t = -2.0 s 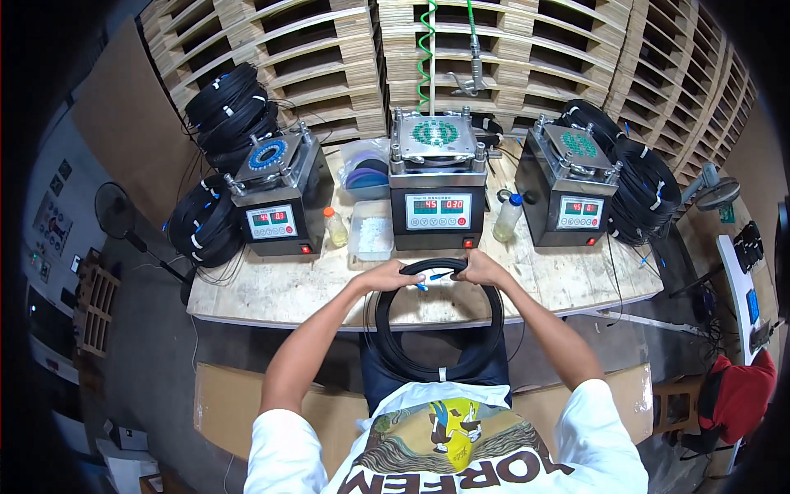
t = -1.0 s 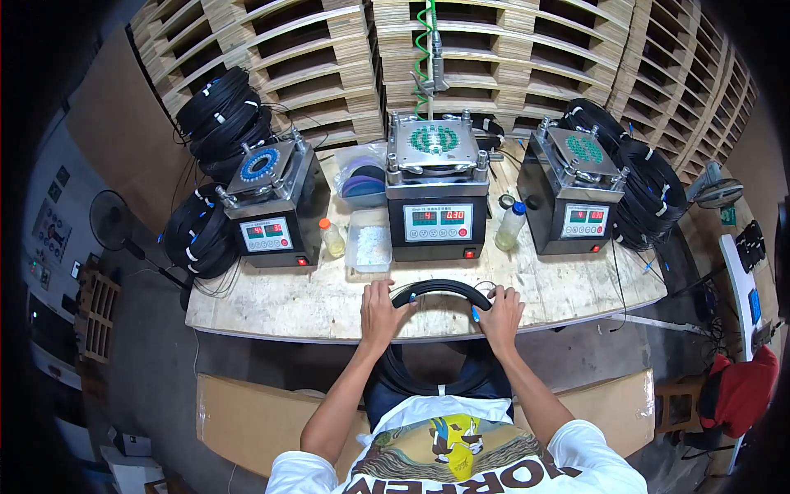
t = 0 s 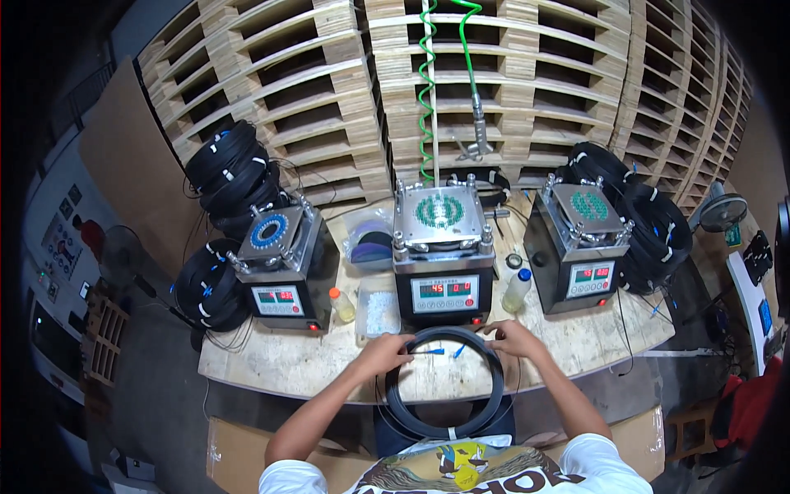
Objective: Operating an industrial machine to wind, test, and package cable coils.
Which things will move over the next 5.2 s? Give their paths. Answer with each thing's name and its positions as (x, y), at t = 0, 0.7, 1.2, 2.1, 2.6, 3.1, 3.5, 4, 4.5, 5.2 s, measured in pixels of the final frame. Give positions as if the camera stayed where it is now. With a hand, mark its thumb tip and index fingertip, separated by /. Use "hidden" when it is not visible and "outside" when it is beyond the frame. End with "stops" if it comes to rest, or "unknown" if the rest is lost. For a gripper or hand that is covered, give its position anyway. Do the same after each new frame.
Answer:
square metal fixture plate with green sockets: (438, 214) (438, 212) (408, 180) (390, 175) (394, 176) stops
metal spray gun on green hose: (478, 140) (478, 140) (478, 140) (464, 138) (479, 149) (488, 209) (514, 202) (494, 217) (493, 215) (447, 180)
left hand: (408, 346)/(407, 335) (414, 227)/(412, 215) (385, 211)/(392, 198) (387, 207)/(379, 226) (395, 206)/(389, 225) (391, 208)/(396, 208) (391, 207)/(395, 207) (393, 207)/(396, 209) (393, 209)/(395, 213) (396, 214)/(395, 213)
right hand: (486, 342)/(487, 331) (466, 195)/(473, 205) (437, 144)/(446, 162) (448, 111)/(473, 106) (469, 139)/(467, 132) (469, 211)/(464, 204) (497, 199)/(497, 193) (472, 214)/(472, 205) (475, 213)/(476, 203) (424, 174)/(428, 164)

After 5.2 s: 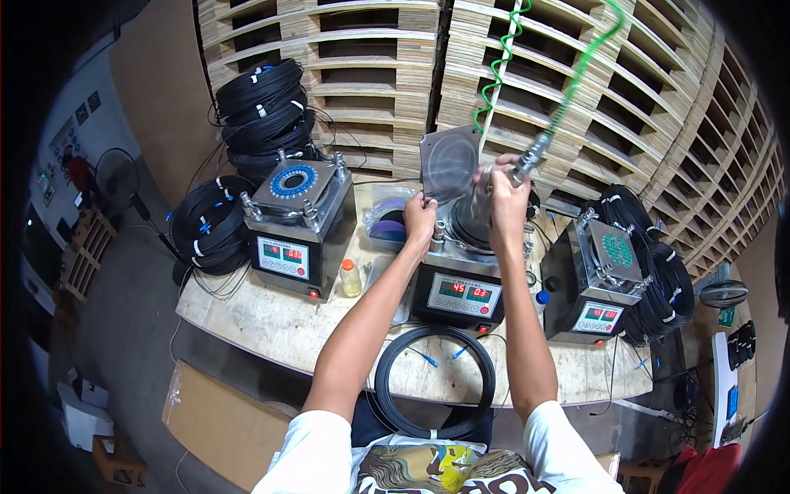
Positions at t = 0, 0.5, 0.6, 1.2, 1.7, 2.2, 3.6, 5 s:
metal spray gun on green hose: (506, 185) (524, 211) (529, 220) (598, 248) (604, 257) (551, 232) (601, 214) (517, 126)
left hand: (435, 200)/(434, 199) (433, 200)/(433, 200) (433, 199)/(432, 199) (487, 245)/(487, 220) (478, 240)/(498, 235) (464, 206)/(467, 182) (465, 234)/(485, 224) (436, 201)/(431, 205)
right hand: (492, 172)/(498, 163) (513, 204)/(516, 190) (514, 211)/(517, 199) (578, 236)/(579, 222) (571, 242)/(572, 226) (522, 220)/(524, 209) (578, 195)/(579, 182) (504, 123)/(518, 119)

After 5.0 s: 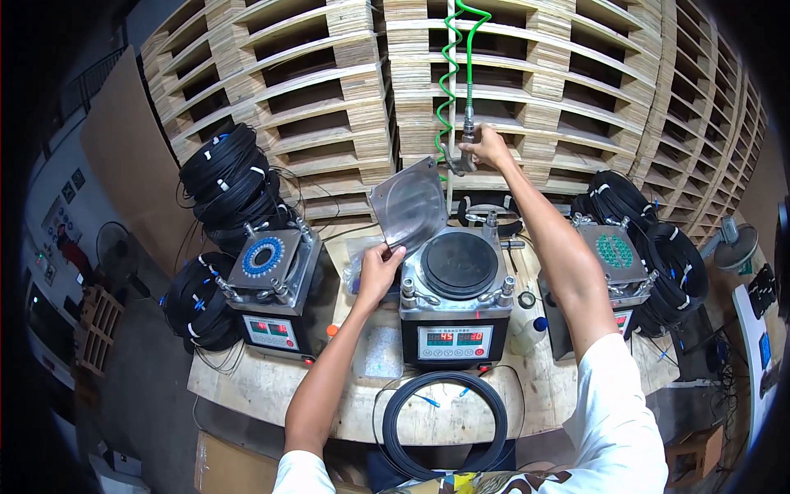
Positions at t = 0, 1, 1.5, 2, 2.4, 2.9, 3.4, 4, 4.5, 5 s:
square metal fixture plate with green sockets: (409, 205) (455, 214) (452, 237) (449, 252) stops
metal spray gun on green hose: (465, 151) (471, 170) stops
left hand: (403, 249)/(401, 253) (419, 250)/(413, 206) (411, 237)/(403, 217) (411, 251)/(407, 238) (414, 254)/(408, 244) (395, 263)/(396, 253) (377, 385)/(375, 381) (401, 395)/(382, 380) (404, 400)/(393, 385) (403, 403)/(399, 387)
right hand: (459, 145)/(473, 136) (488, 199)/(496, 174) (485, 232)/(490, 213) (482, 246)/(488, 232) (486, 250)/(488, 239) (494, 251)/(493, 248) (511, 371)/(509, 360) (499, 368)/(502, 365) (475, 390)/(483, 377) (479, 391)/(480, 374)

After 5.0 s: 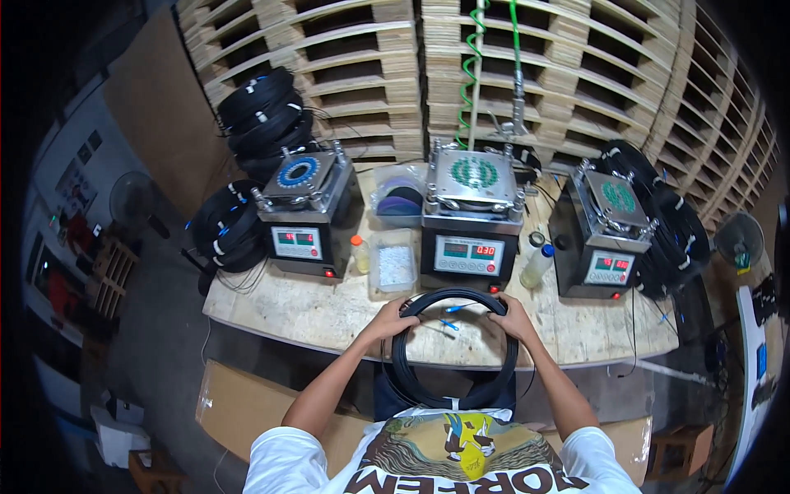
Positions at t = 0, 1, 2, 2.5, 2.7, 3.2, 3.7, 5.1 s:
black cable coil with blue connectors: (454, 350) (287, 208) (306, 221) stops
left hand: (416, 321)/(413, 306) (245, 172)/(252, 175) (250, 176)/(255, 173) (256, 147)/(266, 146) (272, 148)/(281, 150) (280, 149)/(284, 153) (286, 152)/(292, 149) (296, 157)/(298, 154)
right hand: (489, 317)/(491, 301) (299, 167)/(318, 140) (342, 143)/(345, 138) (325, 133)/(327, 128) (329, 158)/(331, 151) (358, 170)/(364, 165) (334, 151)/(336, 145) (324, 158)/(325, 154)

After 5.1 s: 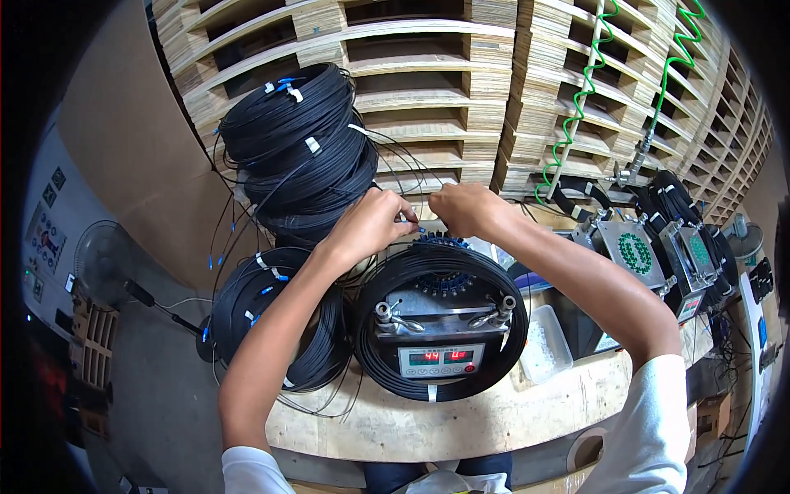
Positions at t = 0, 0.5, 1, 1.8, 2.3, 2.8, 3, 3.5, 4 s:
left hand: (413, 227)/(412, 221) (416, 230)/(418, 222) (421, 227)/(425, 224) (447, 206)/(440, 218) (440, 211)/(435, 220) (447, 202)/(438, 218) (427, 180)/(428, 209) (386, 189)/(388, 188) (370, 192)/(378, 199)
right hand: (454, 226)/(449, 217) (458, 237)/(453, 227) (460, 236)/(458, 227) (471, 202)/(476, 203) (492, 194)/(486, 195) (484, 192)/(478, 187) (494, 193)/(488, 183) (474, 229)/(494, 188) (480, 227)/(502, 194)

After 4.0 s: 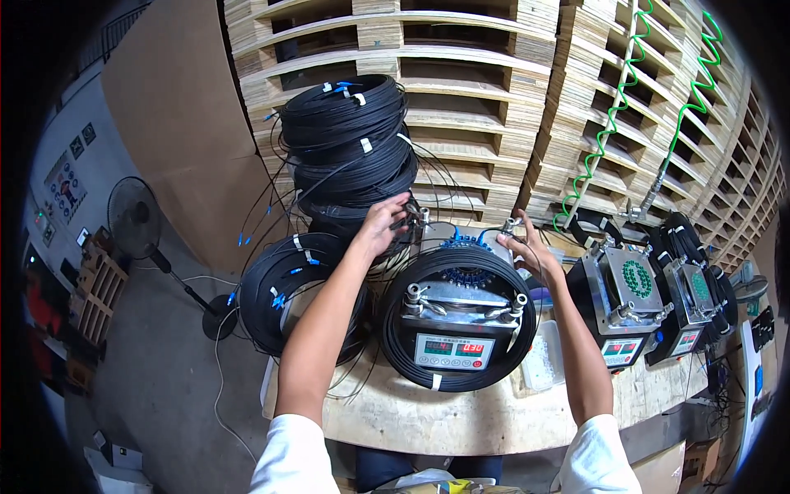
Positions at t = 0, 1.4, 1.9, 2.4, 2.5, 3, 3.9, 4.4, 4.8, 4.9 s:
left hand: (403, 196)/(408, 204) (402, 321)/(403, 309) (398, 306)/(388, 302) (401, 314)/(389, 310) (401, 309)/(390, 306) (390, 303)/(380, 305) stops
right hand: (497, 238)/(519, 213) (504, 320)/(505, 299) (500, 323)/(499, 302) (496, 332)/(495, 305) (495, 333)/(499, 310) (513, 322)/(520, 318) (525, 310)/(530, 316) (533, 314)/(535, 311) (533, 314)/(538, 309) (527, 317)/(532, 313)

